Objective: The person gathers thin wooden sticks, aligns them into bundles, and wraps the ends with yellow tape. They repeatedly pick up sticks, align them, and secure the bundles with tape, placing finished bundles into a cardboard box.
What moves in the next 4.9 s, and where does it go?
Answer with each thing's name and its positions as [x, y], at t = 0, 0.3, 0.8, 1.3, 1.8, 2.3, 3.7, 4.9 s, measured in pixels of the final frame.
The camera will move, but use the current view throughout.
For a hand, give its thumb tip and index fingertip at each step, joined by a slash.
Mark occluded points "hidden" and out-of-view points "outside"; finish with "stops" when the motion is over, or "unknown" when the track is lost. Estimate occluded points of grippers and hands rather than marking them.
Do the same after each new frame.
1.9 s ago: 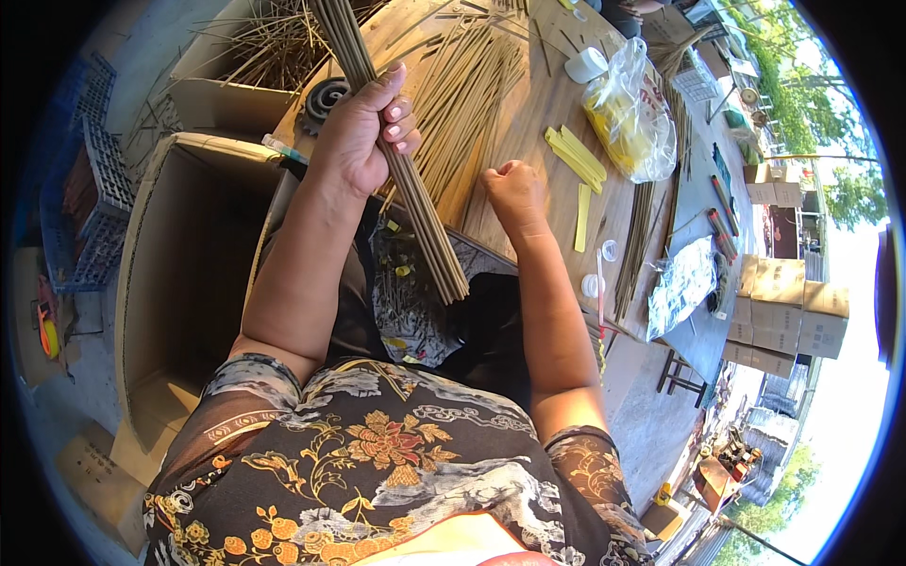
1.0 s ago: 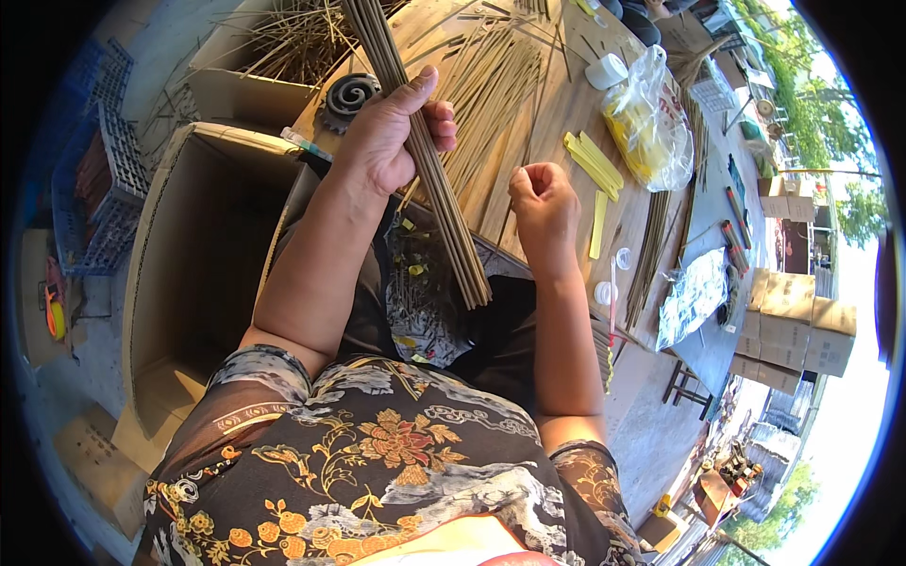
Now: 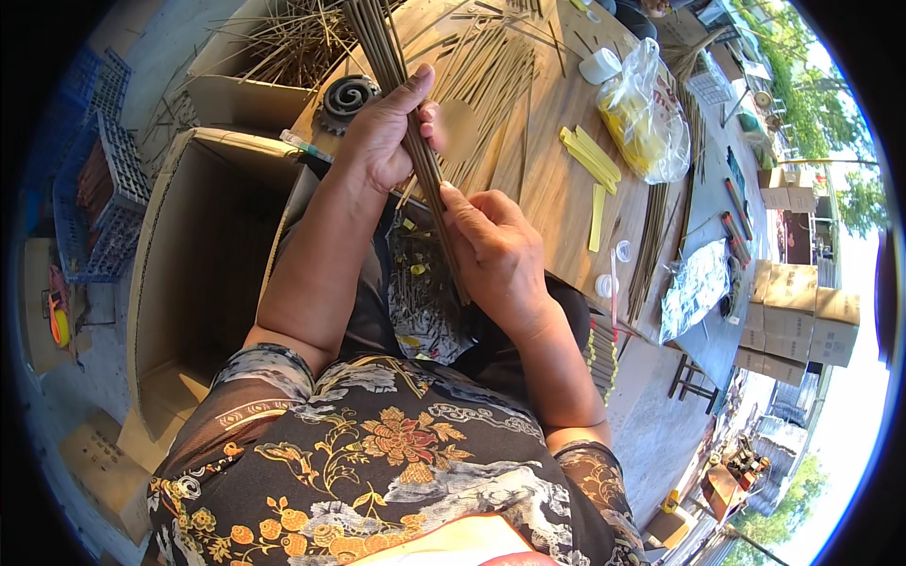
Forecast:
bundle of thin wooden sticks: [419, 150] [423, 151] [435, 160] [427, 171] [410, 155] [398, 143] [415, 151] [423, 164]
single thin wooden stick: hidden hidden hidden hidden hidden [506, 129] [425, 153] hidden
left hand: [423, 66]/[425, 93] [438, 73]/[428, 102] [457, 88]/[454, 110] [418, 64]/[431, 98] [392, 56]/[395, 91] [380, 49]/[382, 86] [409, 59]/[413, 97] [432, 73]/[427, 100]
right hand: [451, 224]/[451, 193] [430, 217]/[456, 186] [420, 231]/[442, 238] [420, 251]/[440, 256] [414, 257]/[434, 257] [493, 159]/[510, 168] [454, 228]/[444, 196] [411, 232]/[429, 240]

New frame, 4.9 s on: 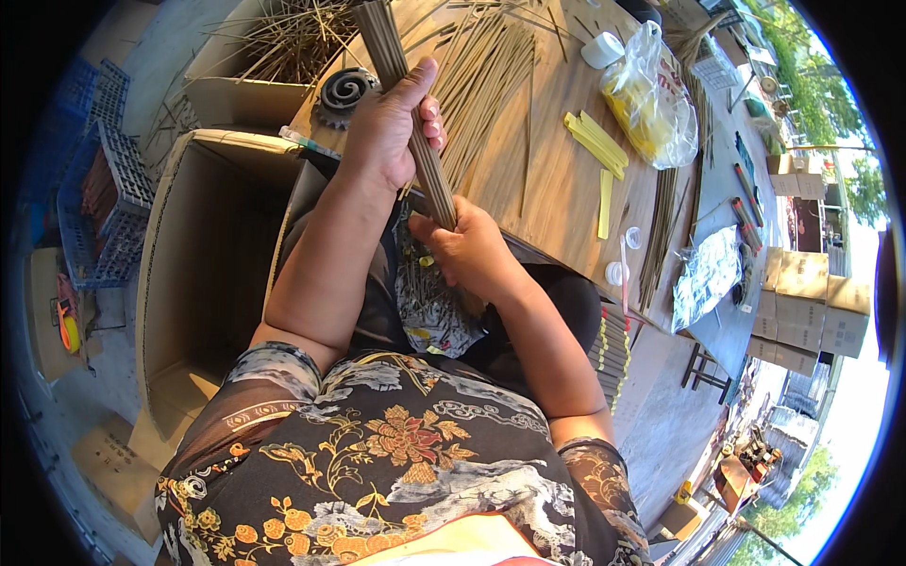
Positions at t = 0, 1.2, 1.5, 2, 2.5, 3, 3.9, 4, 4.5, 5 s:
bundle of thin wooden sticks: [422, 153] [435, 149] [435, 150] [426, 149] [424, 142] [429, 143] [434, 144] [434, 144] [432, 145] [396, 131]
left hand: [426, 61]/[423, 89] [450, 73]/[448, 102] [450, 72]/[446, 105] [436, 66]/[435, 98] [425, 60]/[422, 103] [440, 67]/[434, 100] [449, 72]/[445, 106] [447, 71]/[444, 104] [435, 68]/[437, 95] [372, 41]/[376, 70]
right hand: [413, 223]/[432, 230] [420, 206]/[435, 210] [419, 204]/[437, 213] [433, 204]/[452, 207] [445, 201]/[477, 182] [454, 203]/[474, 199] [454, 202]/[468, 198] [457, 202]/[468, 199] [458, 206]/[465, 199] [500, 252]/[501, 237]

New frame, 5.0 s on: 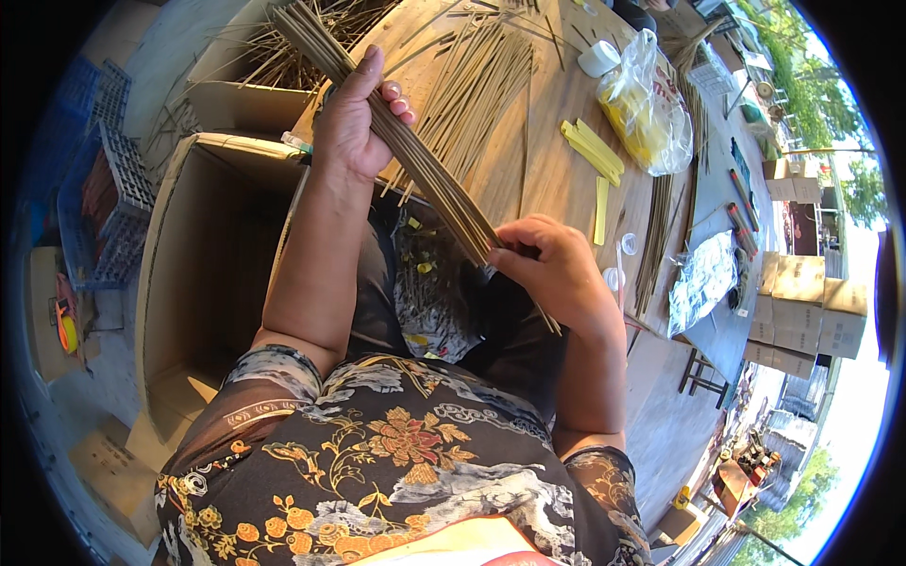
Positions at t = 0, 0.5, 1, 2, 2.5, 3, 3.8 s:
bundle of thin wooden sticks: [398, 139] [378, 134] [372, 127] [457, 181] [492, 237] [633, 152] [631, 136]
small bunch of thin sticks: [462, 201] [446, 170] [547, 182] hidden hidden hidden hidden
left hand: [376, 50]/[379, 79] [341, 46]/[348, 74] [326, 45]/[332, 82] [474, 99]/[467, 146] [566, 171]/[530, 202] [706, 210]/[684, 195] [738, 145]/[712, 136]
right hand: [499, 258]/[500, 243] [549, 279]/[551, 267] [540, 202]/[545, 199] [443, 242]/[459, 248] [456, 286]/[469, 274] [542, 188]/[546, 171] [550, 174]/[551, 180]

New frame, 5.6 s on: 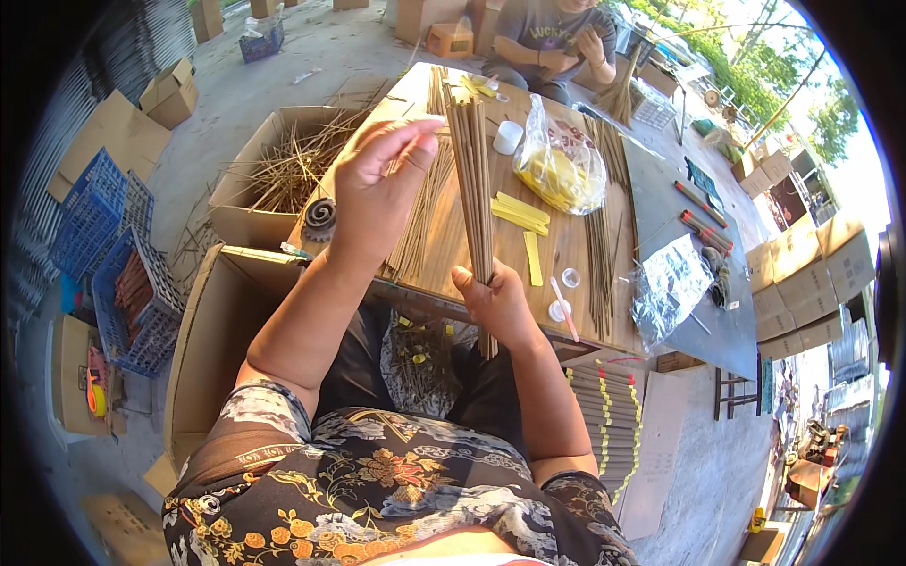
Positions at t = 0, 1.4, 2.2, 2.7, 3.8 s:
bundle of thin wooden sticks: [476, 219] [478, 242] [494, 242] [494, 243] [478, 263]
left hand: [434, 143]/[432, 120] [237, 96]/[220, 95] [411, 219]/[402, 218] [404, 212]/[400, 213] [459, 289]/[455, 296]
right hand: [457, 274]/[466, 284] [454, 280]/[466, 296] [469, 275]/[482, 291] [467, 275]/[478, 290] [476, 242]/[462, 275]

